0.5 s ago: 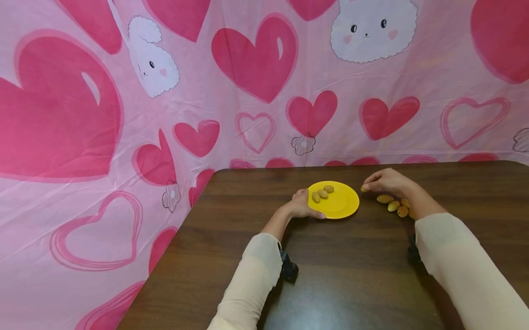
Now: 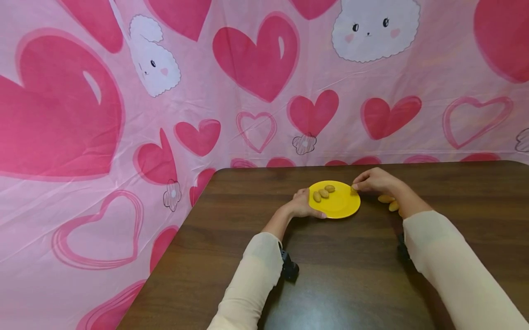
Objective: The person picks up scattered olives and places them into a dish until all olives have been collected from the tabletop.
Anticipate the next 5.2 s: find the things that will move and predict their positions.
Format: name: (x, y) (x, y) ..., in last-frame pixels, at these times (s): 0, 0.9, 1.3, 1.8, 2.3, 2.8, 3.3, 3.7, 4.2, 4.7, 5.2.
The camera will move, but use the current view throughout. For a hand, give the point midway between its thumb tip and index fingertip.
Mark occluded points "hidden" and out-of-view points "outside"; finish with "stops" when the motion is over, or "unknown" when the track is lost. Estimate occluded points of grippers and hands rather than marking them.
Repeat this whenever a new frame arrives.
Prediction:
yellow-green olive: (354, 188) (341, 191) stops
right hand: (355, 187) (341, 188) (338, 188) (338, 190) (342, 187) (352, 183) (371, 182) (382, 186) (389, 194) stops

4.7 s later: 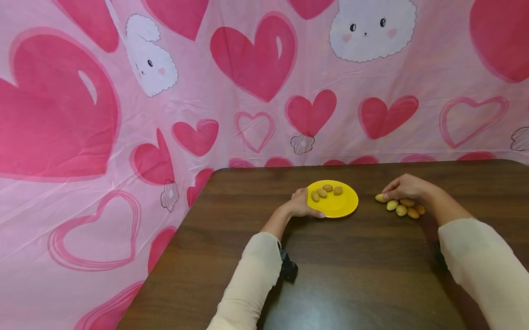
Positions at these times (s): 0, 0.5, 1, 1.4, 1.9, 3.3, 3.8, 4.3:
yellow-green olive: (383, 198) (384, 196) (378, 195) (374, 194) (361, 192) (340, 193) stops
right hand: (385, 197) (386, 196) (379, 193) (375, 192) (361, 190) (342, 192) stops

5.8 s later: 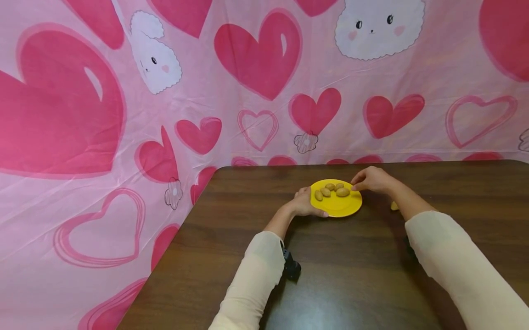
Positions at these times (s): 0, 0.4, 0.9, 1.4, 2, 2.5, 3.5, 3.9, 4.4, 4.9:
yellow-green olive: (413, 203) (413, 203) (413, 203) (413, 203) (412, 202) (412, 202) (404, 197) (397, 194) (382, 193) (368, 191)
right hand: (353, 187) (364, 188) (384, 190) (403, 193) (413, 201) (413, 202) (406, 196) (397, 193) (382, 192) (367, 189)

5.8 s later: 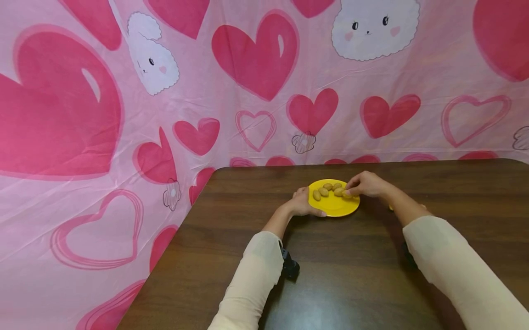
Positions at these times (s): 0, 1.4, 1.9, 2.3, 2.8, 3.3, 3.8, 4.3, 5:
right hand: (348, 193) (344, 197) (346, 193) (357, 190) (373, 191) (387, 194) (393, 198) stops

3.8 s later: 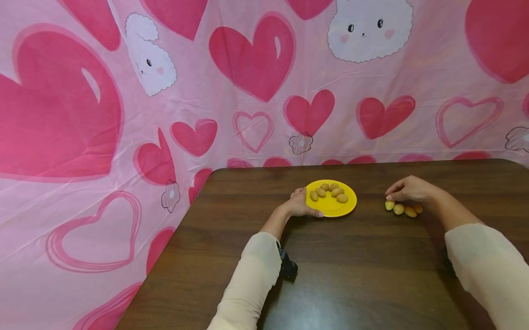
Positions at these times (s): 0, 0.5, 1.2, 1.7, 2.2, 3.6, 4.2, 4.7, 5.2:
yellow-green olive: (389, 204) (389, 205) (387, 206) (386, 207) (386, 207) (344, 173) (344, 173) (327, 158) hidden
right hand: (389, 198) (389, 200) (387, 200) (386, 204) (388, 206) (368, 194) (351, 169) (335, 165) unknown

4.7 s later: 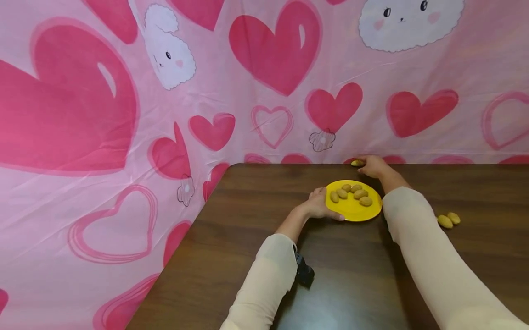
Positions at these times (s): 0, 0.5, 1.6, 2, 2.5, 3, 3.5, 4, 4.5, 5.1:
yellow-green olive: (357, 163) hidden (361, 168) (360, 175) (352, 190) (342, 201) (340, 205) stops

